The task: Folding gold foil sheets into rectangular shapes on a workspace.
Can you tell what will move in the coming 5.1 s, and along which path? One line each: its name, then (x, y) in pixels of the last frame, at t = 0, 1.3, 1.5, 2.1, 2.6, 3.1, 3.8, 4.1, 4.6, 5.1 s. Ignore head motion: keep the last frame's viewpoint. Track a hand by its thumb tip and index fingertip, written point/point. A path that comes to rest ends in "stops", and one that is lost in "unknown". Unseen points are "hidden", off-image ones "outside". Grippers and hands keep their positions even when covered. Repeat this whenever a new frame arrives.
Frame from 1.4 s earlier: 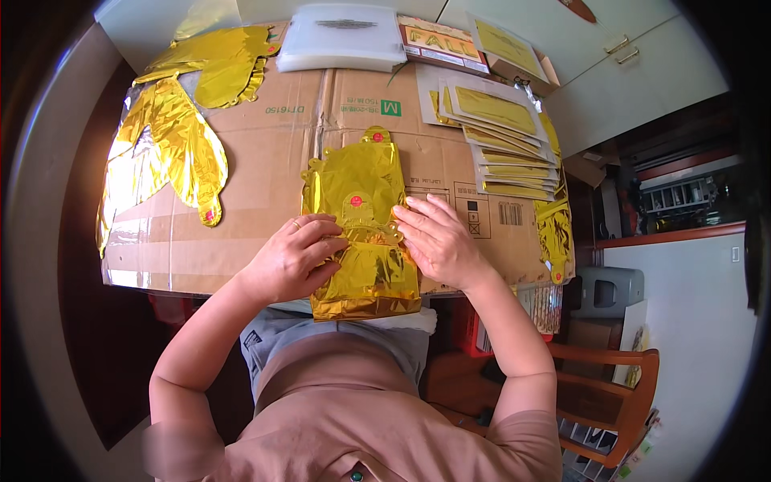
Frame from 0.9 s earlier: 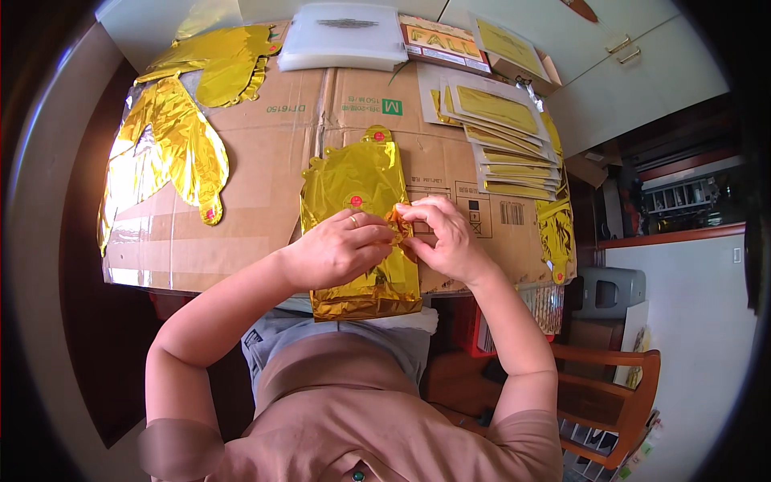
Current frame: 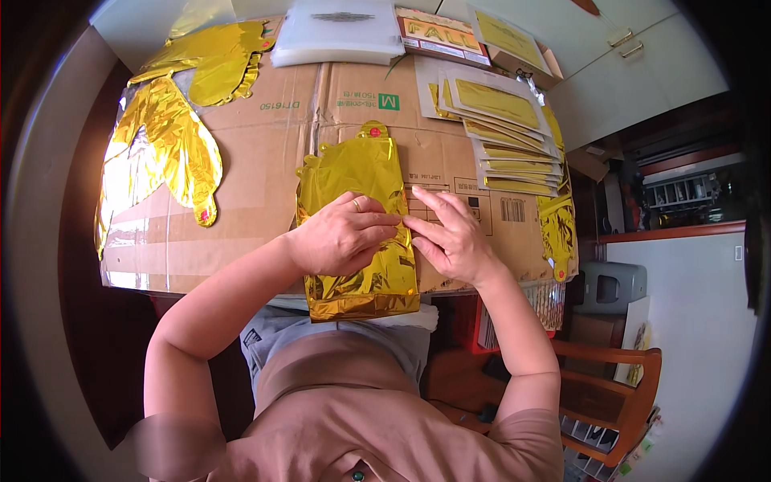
gold foil balloon: (358, 227) (357, 226) (358, 227) (355, 231) (356, 229) (358, 228) (361, 232) (358, 232) (367, 218) (369, 214)
left hand: (372, 248)/(394, 232) (373, 246)/(395, 232) (374, 245)/(397, 229) (296, 252)/(301, 242) (300, 238)/(304, 228) (300, 219)/(292, 185) (307, 221)/(300, 217) (305, 221)/(299, 217) (309, 200)/(310, 173) (309, 201)/(311, 182)
right hand: (417, 238)/(410, 220) (426, 230)/(414, 221) (427, 231)/(413, 220) (428, 237)/(412, 220) (416, 226)/(415, 221) (417, 216)/(426, 202) (410, 217)/(421, 196) (407, 219)/(415, 206) (417, 205)/(426, 201) (420, 200)/(428, 196)

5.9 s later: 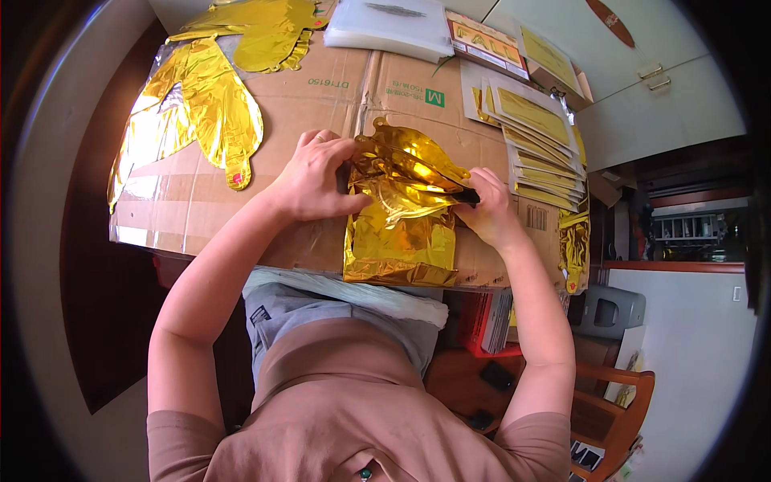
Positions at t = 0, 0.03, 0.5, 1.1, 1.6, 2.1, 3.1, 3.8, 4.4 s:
gold foil balloon: (404, 207) (403, 208) (405, 211) (408, 237) stops
left hand: (356, 193)/(356, 154) (360, 192)/(357, 154) (366, 187)/(362, 158) (353, 193)/(369, 182) (357, 192)/(374, 181) (360, 197)/(370, 185) (336, 215)/(363, 198) (406, 285)/(426, 230) (400, 265)/(422, 241)
right hand: (456, 199)/(465, 191) (457, 200)/(465, 191) (458, 199)/(466, 194) (463, 201)/(468, 202) (464, 203)/(470, 204) (468, 203)/(465, 197) (465, 210)/(466, 206) stops

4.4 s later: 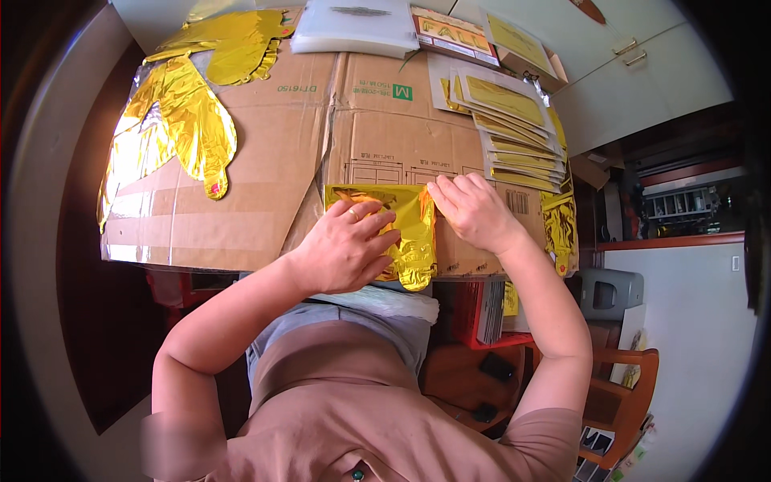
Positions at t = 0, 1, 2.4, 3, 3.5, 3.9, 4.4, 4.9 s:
gold foil balloon: (385, 233) (388, 237) (387, 236) (389, 238) (386, 241) (384, 247) (392, 191) (393, 201)
left hand: (379, 260)/(399, 234) (370, 271)/(377, 206) (370, 280)/(390, 223) (369, 279)/(391, 226) (358, 306)/(390, 232) (352, 263)/(368, 243) (356, 184)/(359, 163) (382, 214)/(378, 155)
right hand: (445, 203)/(436, 185) (451, 207)/(434, 185) (428, 276)/(415, 259) (434, 279)/(431, 265) (424, 278)/(412, 257) (431, 274)/(427, 250) (430, 180)/(425, 159) (424, 187)/(422, 169)

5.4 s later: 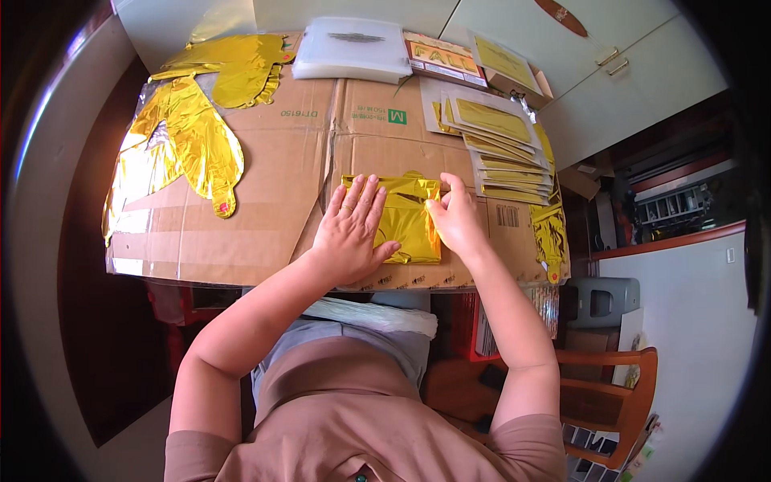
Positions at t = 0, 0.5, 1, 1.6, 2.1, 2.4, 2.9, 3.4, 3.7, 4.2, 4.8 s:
gold foil balloon: (393, 219) (387, 219) (387, 219) (387, 219) (387, 219) (382, 222) (391, 223) (390, 223) (391, 221) (392, 227) (386, 201)
right hand: (433, 201)/(443, 182) (397, 221)/(422, 180) unknown

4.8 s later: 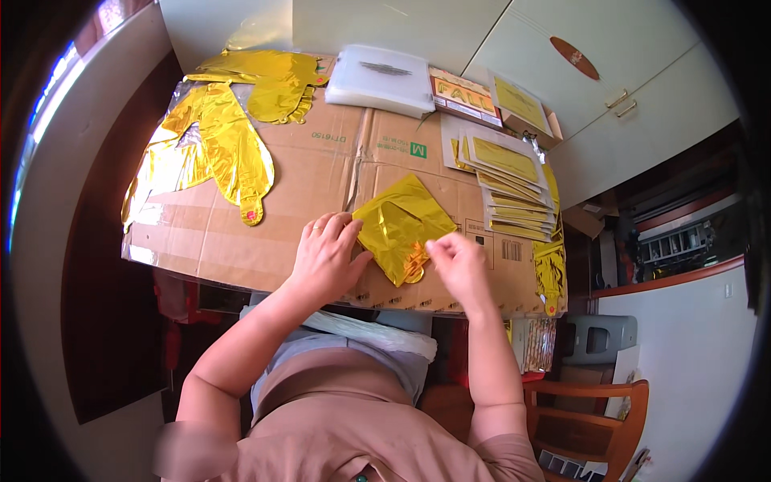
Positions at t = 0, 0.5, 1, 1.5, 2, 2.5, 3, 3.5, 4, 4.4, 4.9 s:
gold foil balloon: (404, 227) (400, 244) (392, 245) (392, 245) (392, 245) (392, 245) (403, 245) (399, 246) (396, 247) (394, 255) (389, 279)
left hand: (367, 255)/(359, 221) (361, 229)/(373, 205) (380, 256)/(379, 211) (371, 252)/(354, 199) (373, 254)/(364, 206) (382, 257)/(379, 210) (379, 255)/(378, 209) (380, 256)/(380, 209) (381, 259)/(381, 213) (377, 267)/(381, 213) (358, 307)/(381, 290)
right hand: (428, 243)/(434, 249) (441, 249)/(450, 241) (408, 246)/(423, 212) (412, 246)/(430, 211) (412, 247)/(431, 212) (467, 252)/(483, 226) (444, 224)/(452, 211) (438, 228)/(441, 215) (413, 251)/(426, 217) (411, 246)/(416, 215) (410, 271)/(412, 242)

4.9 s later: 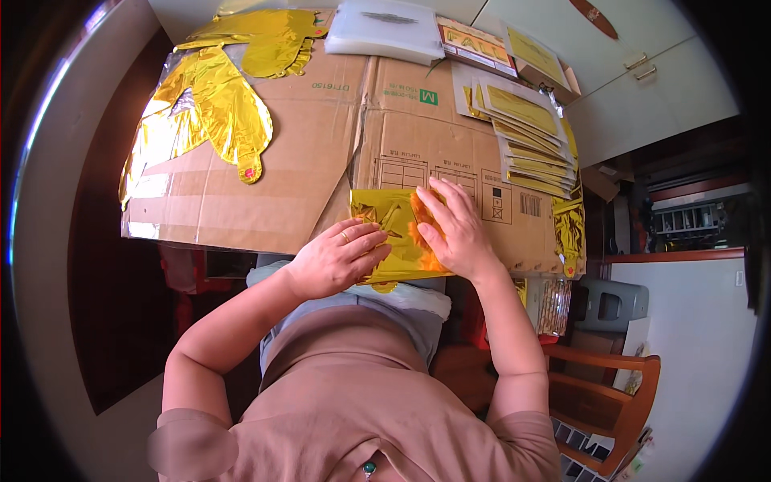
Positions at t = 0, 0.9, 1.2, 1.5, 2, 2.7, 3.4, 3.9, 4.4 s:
left hand: (366, 266)/(390, 246) (374, 258)/(388, 228) (372, 263)/(388, 230) (367, 266)/(388, 231) (367, 263)/(388, 230) (370, 265)/(389, 231) (373, 264)/(390, 235) (371, 264)/(394, 246) (370, 262)/(394, 247)
right hand: (421, 225)/(422, 194) (409, 268)/(407, 259) (407, 274)/(409, 262) (403, 261)/(411, 253) (393, 285)/(399, 273) (394, 262)/(402, 258) (390, 268)/(395, 264) (396, 269)/(401, 269) (402, 267)/(408, 266)

